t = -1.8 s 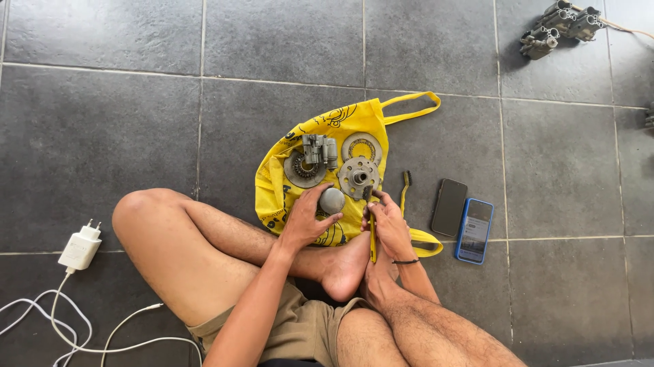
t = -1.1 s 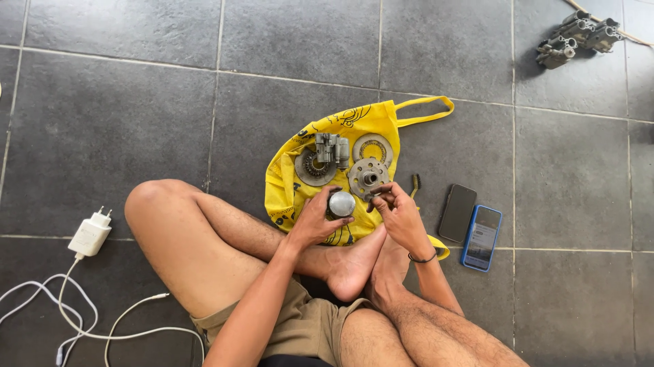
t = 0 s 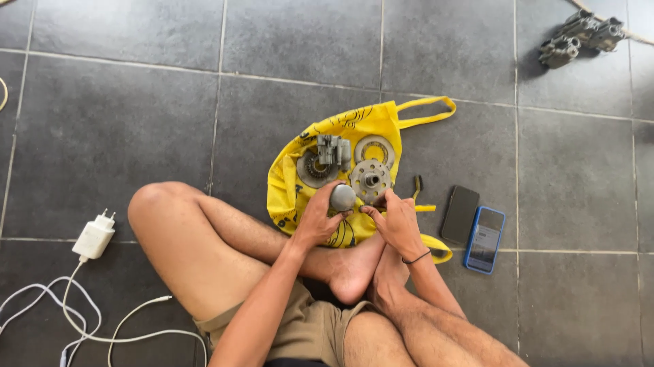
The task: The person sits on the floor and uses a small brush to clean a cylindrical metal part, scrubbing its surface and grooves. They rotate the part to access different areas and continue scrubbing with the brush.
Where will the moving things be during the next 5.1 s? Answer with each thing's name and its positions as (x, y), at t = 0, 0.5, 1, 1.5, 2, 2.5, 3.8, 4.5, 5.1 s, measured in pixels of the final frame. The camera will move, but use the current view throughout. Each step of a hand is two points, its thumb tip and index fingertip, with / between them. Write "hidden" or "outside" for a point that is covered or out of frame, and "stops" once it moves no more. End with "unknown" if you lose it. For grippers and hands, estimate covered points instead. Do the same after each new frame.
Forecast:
small yellow-handled wire brush: (393, 209) (383, 198) (387, 197) (385, 201) (387, 200) (384, 202) (446, 224) (382, 206) (382, 205)
right hand: (360, 208)/(379, 205) (352, 197)/(368, 195) (352, 199)/(371, 196) (346, 209)/(367, 203) (348, 203)/(370, 200) (347, 205)/(367, 203) (428, 192)/(434, 202) (349, 207)/(364, 201) (352, 208)/(369, 209)

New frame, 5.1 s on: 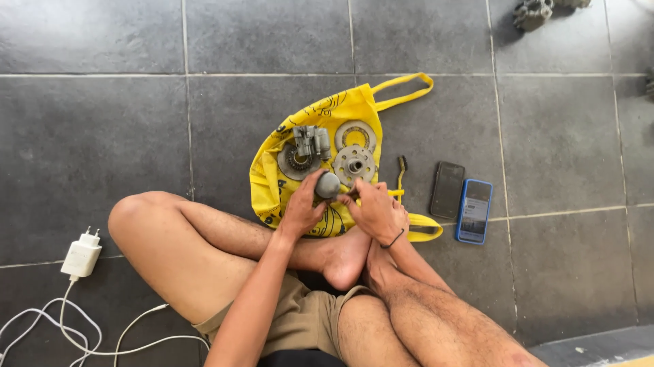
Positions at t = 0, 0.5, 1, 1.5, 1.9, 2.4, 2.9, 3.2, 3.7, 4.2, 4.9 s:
small yellow-handled wire brush: (367, 192) (366, 190) (370, 195) (375, 194) (373, 194) (374, 193) (374, 194) (373, 195) (369, 197) (369, 198) (374, 211)
left hand: (331, 199)/(327, 169) (333, 200)/(327, 170) (333, 202)/(327, 172) (335, 199)/(326, 170) (336, 199)/(325, 170) (337, 200)/(318, 177) (337, 198)/(319, 179) (335, 196)/(317, 176) (337, 201)/(318, 181) (337, 199)/(318, 179) (338, 198)/(325, 180)
right hand: (337, 198)/(354, 197) (335, 198)/(353, 197) (335, 200)/(353, 198) (337, 195)/(357, 193) (335, 198)/(353, 195) (337, 191)/(354, 190) (336, 190)/(355, 192) (334, 194)/(354, 196) (334, 193)/(352, 195) (337, 186)/(353, 195) (356, 200)/(353, 188)

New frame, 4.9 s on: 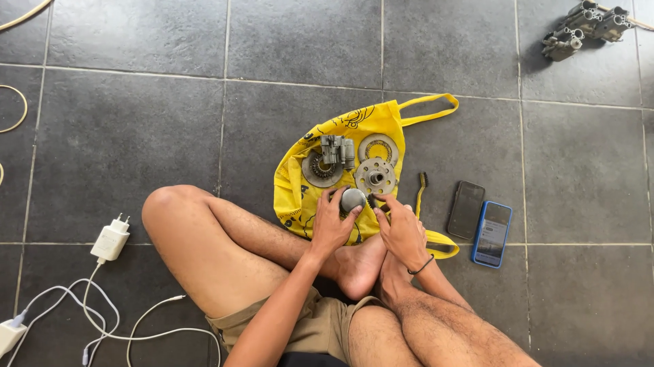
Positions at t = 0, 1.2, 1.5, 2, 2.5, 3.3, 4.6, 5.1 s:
small yellow-handled wire brush: (394, 221) (391, 216) (393, 205) stops
right hand: (377, 209)/(375, 197) (370, 201)/(365, 196) (370, 189)/(366, 180) (366, 188)/(361, 181) (366, 188)/(361, 184) (365, 190)/(360, 186) (373, 193)/(369, 185) (374, 189)/(371, 181)

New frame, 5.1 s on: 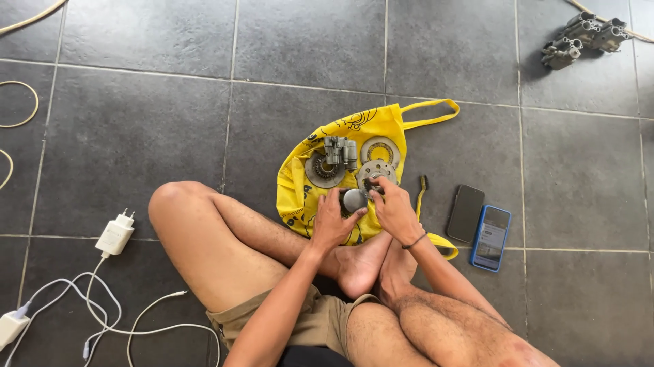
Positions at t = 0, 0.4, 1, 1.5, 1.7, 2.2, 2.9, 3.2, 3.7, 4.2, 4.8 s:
gray metal piston: (354, 201) (355, 200) (356, 201) (356, 201) (356, 203) (351, 202) (312, 187) (304, 187) (318, 211) (329, 200) (335, 204)
small yellow-handled wire brush: (390, 207) (394, 221) (393, 218) (392, 217) (388, 211) (392, 212) (381, 237) (391, 235) (393, 235) (444, 204) (441, 193)
left hand: (367, 210)/(347, 193) (363, 213)/(352, 186) (360, 214)/(351, 187) (362, 217)/(351, 188) (359, 217)/(350, 189) (364, 213)/(348, 188) (326, 192)/(299, 172) (319, 190)/(295, 171) (326, 225)/(316, 194) (350, 213)/(326, 187) (363, 210)/(333, 188)
right hand: (373, 189)/(371, 181) (374, 210)/(373, 202) (369, 202)/(368, 193) (373, 204)/(370, 196) (371, 192)/(368, 180) (379, 199)/(382, 188) (358, 243)/(358, 224) (366, 237)/(366, 224) (376, 241)/(371, 245) (418, 210)/(418, 197) (417, 189)/(406, 178)

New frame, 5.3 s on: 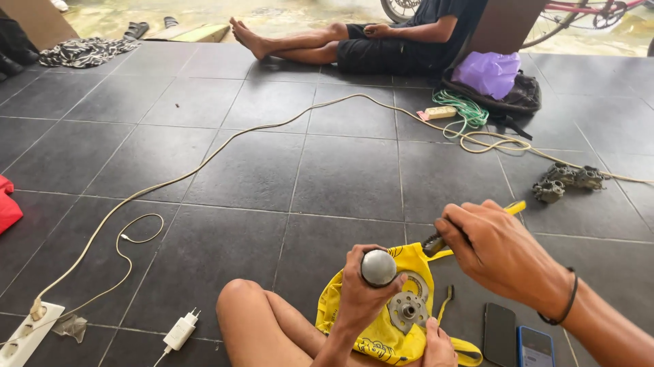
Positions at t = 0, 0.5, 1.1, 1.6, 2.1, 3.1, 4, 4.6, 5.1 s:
gray metal piston: (378, 268) (383, 267) (385, 264) (390, 266) (392, 269) (407, 289) (408, 282) (409, 293) (405, 298)
small yellow-handled wire brush: (474, 226) (486, 251) (475, 241) (445, 220) (442, 231) (451, 239) (457, 263) (462, 253) (454, 252)
left hand: (409, 277)/(383, 253) (413, 281)/(389, 254) (414, 270)/(390, 245) (413, 275)/(388, 242) (414, 266)/(393, 243) (430, 289)/(408, 259) (426, 302)/(397, 237) (419, 299)/(412, 270) (415, 300)/(408, 274)
right hand: (438, 226)/(456, 241) (437, 259)/(456, 263) (435, 229)/(456, 251) (403, 214)/(427, 238) (393, 232)/(407, 246) (396, 247)/(421, 263) (413, 309)/(412, 263) (423, 252)/(444, 266) (403, 259)/(428, 275)

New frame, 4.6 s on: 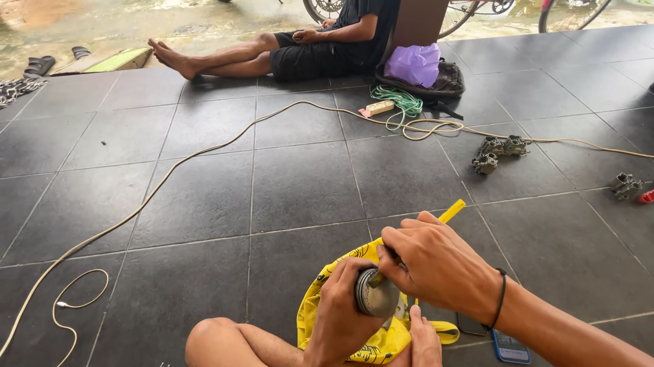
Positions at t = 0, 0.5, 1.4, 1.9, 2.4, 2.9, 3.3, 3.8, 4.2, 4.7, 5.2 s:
gray metal piston: (377, 294) (374, 299) (375, 288) (375, 295) (367, 293) (375, 294) (379, 294) (379, 307) (378, 306) (377, 292) (361, 287)
small yellow-handled wire brush: (417, 243) (409, 244) (416, 228) (409, 225) (405, 242) (405, 211) (424, 226) (405, 251) (409, 242) (423, 215) (436, 222)
left hand: (387, 296)/(375, 270) (383, 299)/(372, 275) (377, 291)/(372, 266) (377, 300)/(372, 278) (376, 287)/(365, 285) (374, 305)/(368, 273) (388, 305)/(378, 273) (388, 300)/(378, 287) (382, 299)/(377, 285) (378, 303)/(373, 270) (372, 289)/(361, 260)
right hand: (381, 250)/(403, 260) (363, 262)/(390, 272) (363, 256)/(384, 266) (361, 262)/(377, 271) (359, 275)/(370, 295) (361, 236)/(385, 244) (388, 232)/(417, 247) (361, 274)/(382, 286) (364, 272)/(382, 284) (376, 231)/(392, 242) (400, 226)/(415, 233)

